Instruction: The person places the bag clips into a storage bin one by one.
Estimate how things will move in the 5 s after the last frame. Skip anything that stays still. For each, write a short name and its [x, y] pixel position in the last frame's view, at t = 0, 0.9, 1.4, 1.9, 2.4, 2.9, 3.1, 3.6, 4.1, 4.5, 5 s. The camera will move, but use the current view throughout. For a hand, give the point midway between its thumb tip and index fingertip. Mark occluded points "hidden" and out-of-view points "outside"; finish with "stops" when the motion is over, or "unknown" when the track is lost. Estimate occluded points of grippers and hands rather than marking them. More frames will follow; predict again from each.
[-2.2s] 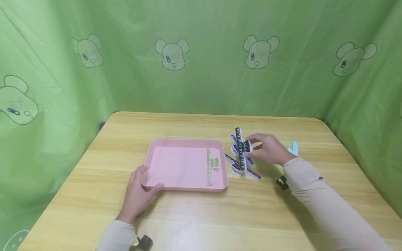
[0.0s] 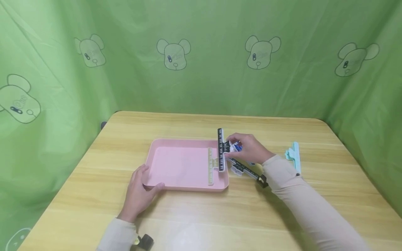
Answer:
black piano-key bag clip: [223, 149] [216, 151] [212, 151] [209, 153] [208, 154] [206, 156] [205, 157] [204, 157] [203, 159] [203, 161] [203, 163]
right hand: [235, 148] [228, 150] [224, 150] [221, 151] [219, 153] [216, 154] [216, 154] [215, 154] [214, 156] [213, 159] [211, 155]

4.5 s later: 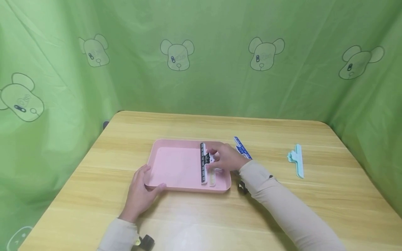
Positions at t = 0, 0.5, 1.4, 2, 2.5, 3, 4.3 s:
right hand: [215, 160] [213, 157] [216, 165] [215, 165] [212, 166] [213, 163] [239, 150]

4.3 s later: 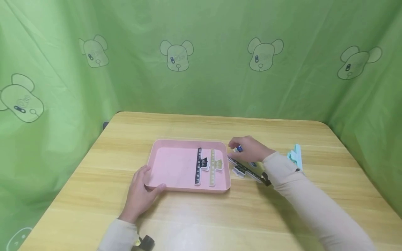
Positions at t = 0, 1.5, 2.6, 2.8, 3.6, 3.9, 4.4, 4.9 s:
light blue bag clip: [297, 158] [297, 158] [293, 159] [289, 163] [279, 163] [269, 159] stops
right hand: [238, 150] [280, 153] [292, 156] [290, 157] [289, 154] [281, 150] [280, 157] [277, 156]

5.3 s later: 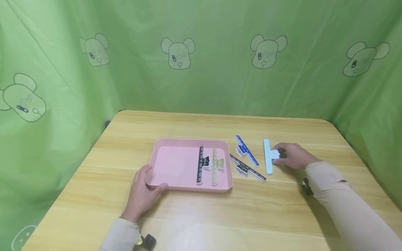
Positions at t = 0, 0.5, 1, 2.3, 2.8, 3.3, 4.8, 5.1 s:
light blue bag clip: [270, 155] [269, 155] [267, 153] [261, 150] [257, 149] [252, 148] [237, 145] [234, 144]
right hand: [280, 155] [280, 155] [278, 152] [273, 149] [269, 148] [264, 147] [248, 143] [245, 143]

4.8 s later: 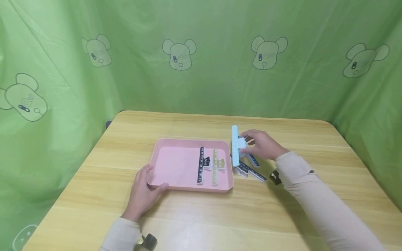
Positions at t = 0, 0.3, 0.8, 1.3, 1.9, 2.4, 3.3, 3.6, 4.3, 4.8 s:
light blue bag clip: [237, 145] [234, 145] [231, 145] [226, 145] [221, 147] [216, 148] [211, 148] [210, 149] [203, 149] [200, 149]
right hand: [249, 144] [246, 144] [242, 144] [238, 145] [232, 145] [228, 147] [222, 146] [220, 147] [213, 147] [209, 146]

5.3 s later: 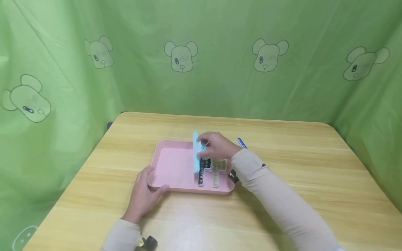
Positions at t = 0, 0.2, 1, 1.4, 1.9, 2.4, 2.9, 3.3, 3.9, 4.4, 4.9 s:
light blue bag clip: [197, 151] [195, 152] [192, 158] [193, 160] [192, 162] [192, 164] stops
right hand: [206, 148] [205, 149] [201, 154] [201, 156] [200, 159] [200, 161] [201, 162] [201, 162] [202, 164] [202, 163] [202, 158]

